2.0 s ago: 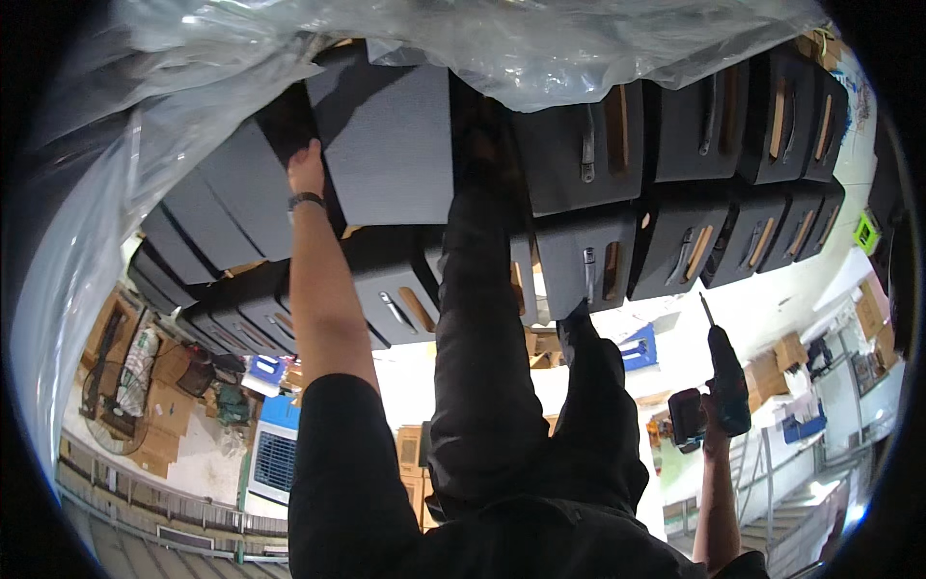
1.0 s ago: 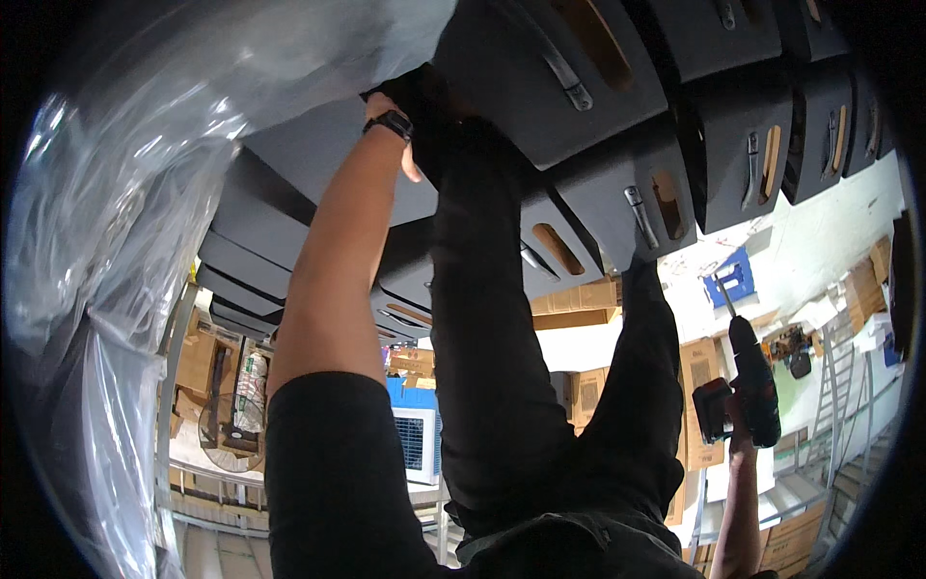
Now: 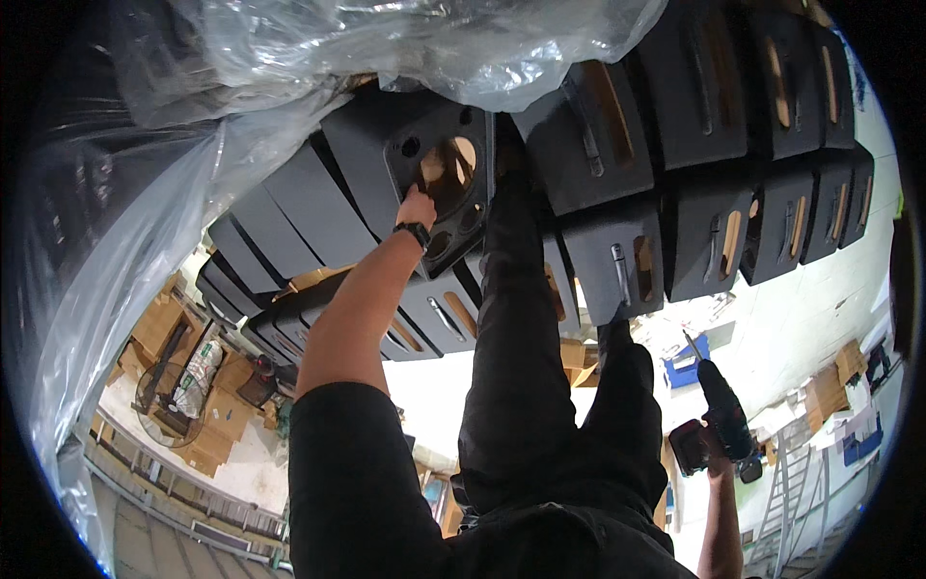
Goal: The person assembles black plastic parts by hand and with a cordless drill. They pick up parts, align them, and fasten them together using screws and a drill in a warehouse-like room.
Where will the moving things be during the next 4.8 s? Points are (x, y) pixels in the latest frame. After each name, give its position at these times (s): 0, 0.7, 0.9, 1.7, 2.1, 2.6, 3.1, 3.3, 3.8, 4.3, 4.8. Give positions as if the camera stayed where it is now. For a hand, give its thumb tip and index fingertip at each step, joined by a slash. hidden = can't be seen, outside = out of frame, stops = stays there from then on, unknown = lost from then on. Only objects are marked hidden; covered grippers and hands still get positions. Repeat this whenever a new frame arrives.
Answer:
teal cordless drill: (723, 413) (725, 412) (709, 421) (677, 445) (685, 462) (758, 435) (776, 449) (777, 451) (787, 438) (803, 437) (808, 431)
black speaker cabinet: (412, 174) (388, 319) (392, 384) outside (705, 573) (830, 432) (854, 402) (851, 419) (805, 440) (755, 451) (734, 468)
left hand: (422, 219)/(421, 218) (390, 327)/(390, 306) (362, 411)/(370, 332) outside (626, 564)/(630, 557) (770, 432)/(778, 418) (824, 390)/(824, 385) (828, 405)/(827, 400) (784, 428)/(784, 423) (713, 431)/(711, 424) (682, 463)/(687, 439)
right hand: (701, 437)/(708, 420) (706, 427)/(713, 417) (693, 428)/(703, 420) (672, 444)/(673, 444) (678, 461)/(679, 461) (751, 436)/(757, 433) (772, 450)/(777, 446) (772, 452)/(776, 449) (779, 441)/(782, 437) (795, 443)/(798, 439) (799, 441)/(802, 433)

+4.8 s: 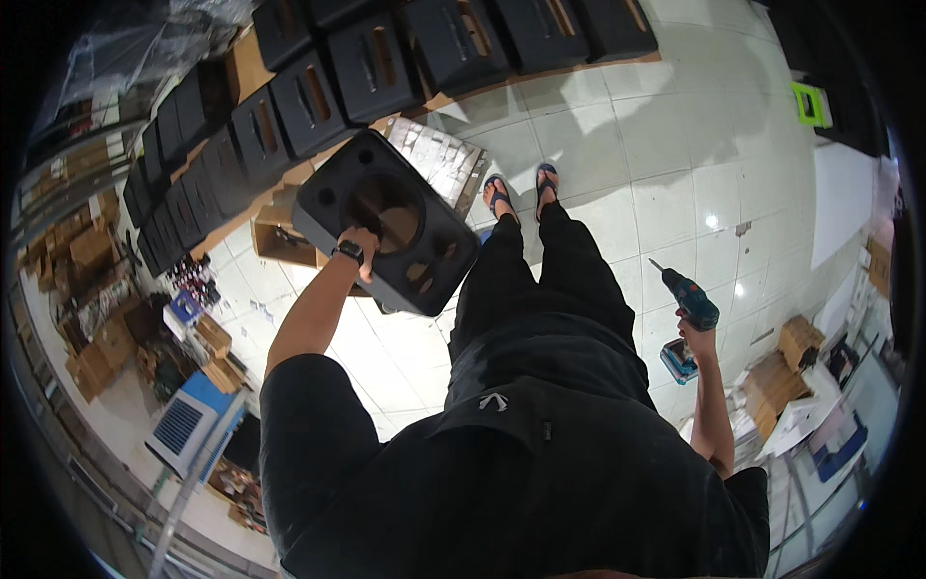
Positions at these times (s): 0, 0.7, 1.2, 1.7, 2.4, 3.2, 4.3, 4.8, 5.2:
teal cordless drill: (690, 301) (690, 249) (692, 247) (683, 209) (653, 160) (568, 99) (563, 247) (435, 267) (488, 266)
black speaker cabinet: (385, 221) (417, 204) (422, 189) (419, 191) (399, 185) stops
left hand: (364, 284)/(372, 250) (424, 241)/(405, 220) (432, 212)/(415, 202) (419, 216)/(407, 205) (398, 192)/(374, 193) (472, 361)/(475, 352) (369, 321)/(382, 319) (360, 334)/(374, 330) (365, 334)/(375, 332)
right hand: (680, 326)/(680, 309) (684, 275)/(680, 261) (684, 273)/(679, 262) (672, 238)/(667, 226) (649, 193)/(644, 182) (587, 113)/(584, 109) (568, 280)/(567, 265) (460, 294)/(457, 281) (496, 285)/(495, 281)

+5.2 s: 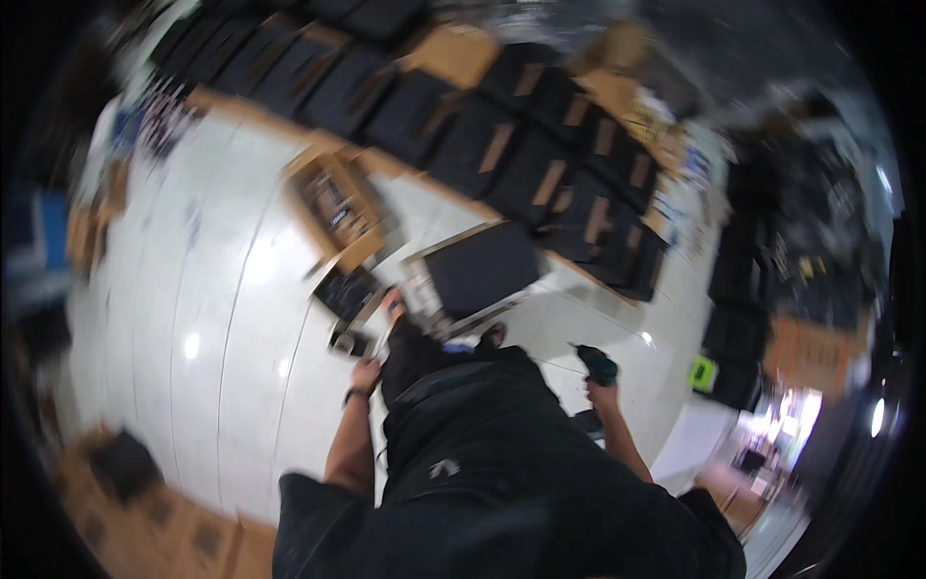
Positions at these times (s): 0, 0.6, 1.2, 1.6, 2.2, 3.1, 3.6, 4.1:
teal cordless drill: (596, 366) (575, 406) (612, 357) (604, 339) (448, 207) (406, 207) (414, 195) (414, 195)
left hand: (376, 356)/(375, 360) (425, 314)/(419, 313) (584, 361)/(591, 331) (602, 352)/(620, 318) (442, 230)/(428, 207) (411, 215)/(393, 212) (445, 165)/(431, 150) (470, 172)/(441, 135)
right hand: (587, 380)/(586, 378) (566, 413)/(567, 413) (607, 372)/(608, 360) (585, 350)/(582, 327) (544, 318)/(552, 304) (486, 291)/(519, 265) (484, 305)/(520, 294) (519, 185)/(515, 195)

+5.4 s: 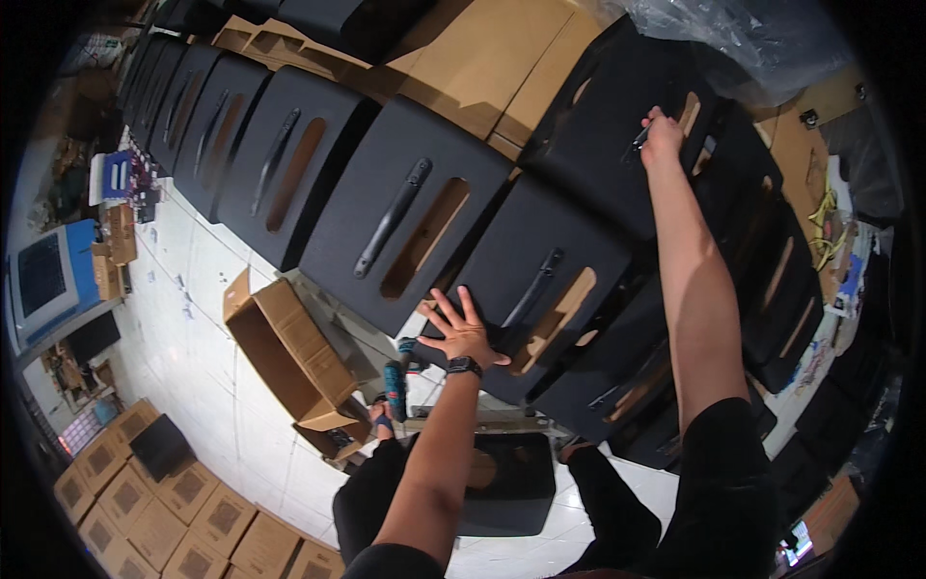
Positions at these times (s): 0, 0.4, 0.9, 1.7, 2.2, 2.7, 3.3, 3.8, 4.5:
black speaker cabinet with handle: (622, 127) (641, 138) (743, 420) hidden hidden hidden hidden hidden hidden
left hand: (508, 364)/(456, 288) (510, 362)/(461, 286) (514, 349)/(468, 269) outside unknown
right hand: (651, 105)/(655, 109) (694, 55)/(693, 65) unknown

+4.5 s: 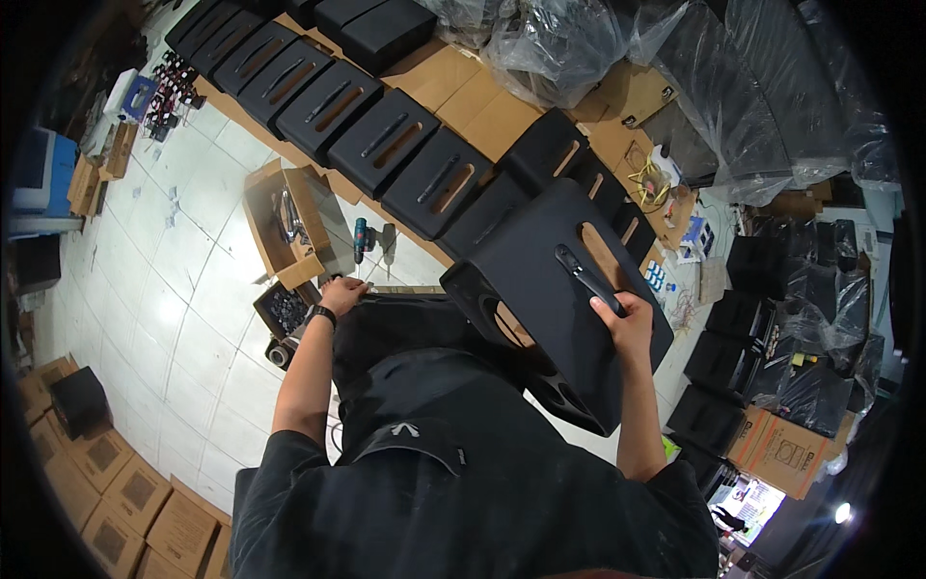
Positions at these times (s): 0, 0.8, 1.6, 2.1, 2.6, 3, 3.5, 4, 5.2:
black speaker cabinet with handle: (561, 304) (499, 171) (498, 99) (487, 111) (468, 105) (481, 121) stops
left hand: (365, 288)/(361, 284) (426, 189)/(378, 212) (418, 199)/(375, 224) (423, 199)/(378, 223) (423, 201)/(381, 225) (418, 201)/(377, 228) (413, 186)/(392, 215) (417, 198)/(381, 214) (415, 201)/(374, 225)
right hand: (592, 304)/(600, 309) (555, 178)/(551, 179) (533, 69)/(531, 71) (510, 106)/(510, 108) (478, 137)/(496, 127) (469, 270)/(502, 248) (451, 269)/(493, 261) (468, 154)/(499, 143) (489, 100)/(495, 107)

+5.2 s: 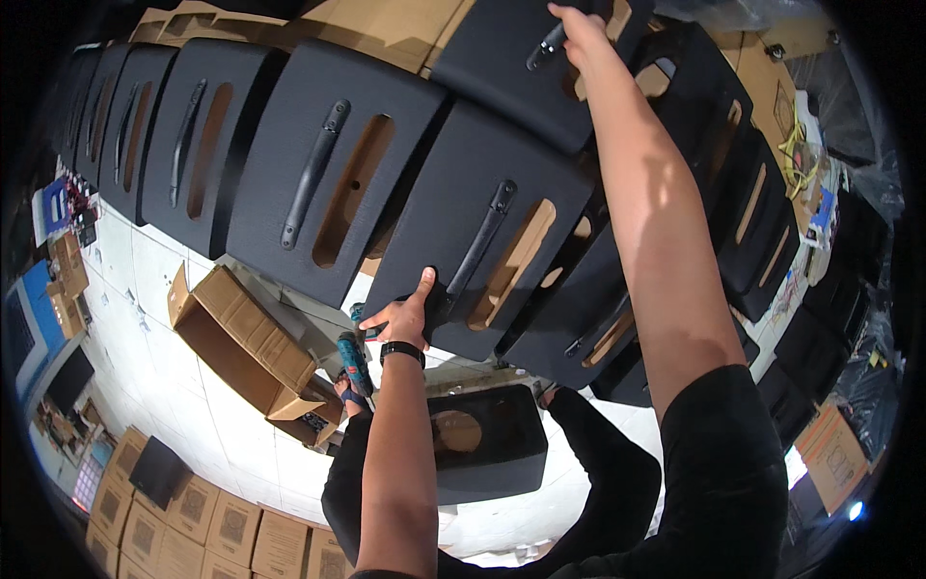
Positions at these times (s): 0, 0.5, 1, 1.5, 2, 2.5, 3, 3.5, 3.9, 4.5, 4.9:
black speaker cabinet: (477, 443) (477, 443) (477, 443) (477, 443) (477, 443) (477, 443) (477, 443) (477, 443) (461, 455) (468, 421) (477, 448)
black speaker cabinet with handle: (535, 65) (555, 42) (553, 72) hidden hidden hidden hidden hidden hidden hidden hidden
small blue plastic stool: hidden hidden hidden hidden hidden hidden (425, 497) (432, 485) (438, 474) (440, 508) (440, 508)
left hand: (428, 271)/(368, 323) (429, 271)/(362, 333) (433, 279)/(375, 324) (420, 263)/(436, 280) (429, 247)/(416, 267) (374, 370)/(351, 338) (421, 525)/(429, 506) (418, 509)/(432, 475) (421, 496)/(435, 473) (420, 462)/(395, 441) (434, 467)/(412, 450)
right hand: (547, 2)/(562, 16) outside/(607, 9) (566, 31)/(586, 28) (517, 394)/(566, 346) (522, 367)/(583, 340) (538, 334)/(590, 308) (490, 483)/(530, 471) (491, 479)/(526, 472) (495, 469)/(530, 463) (503, 505)/(517, 492) (484, 490)/(498, 485)

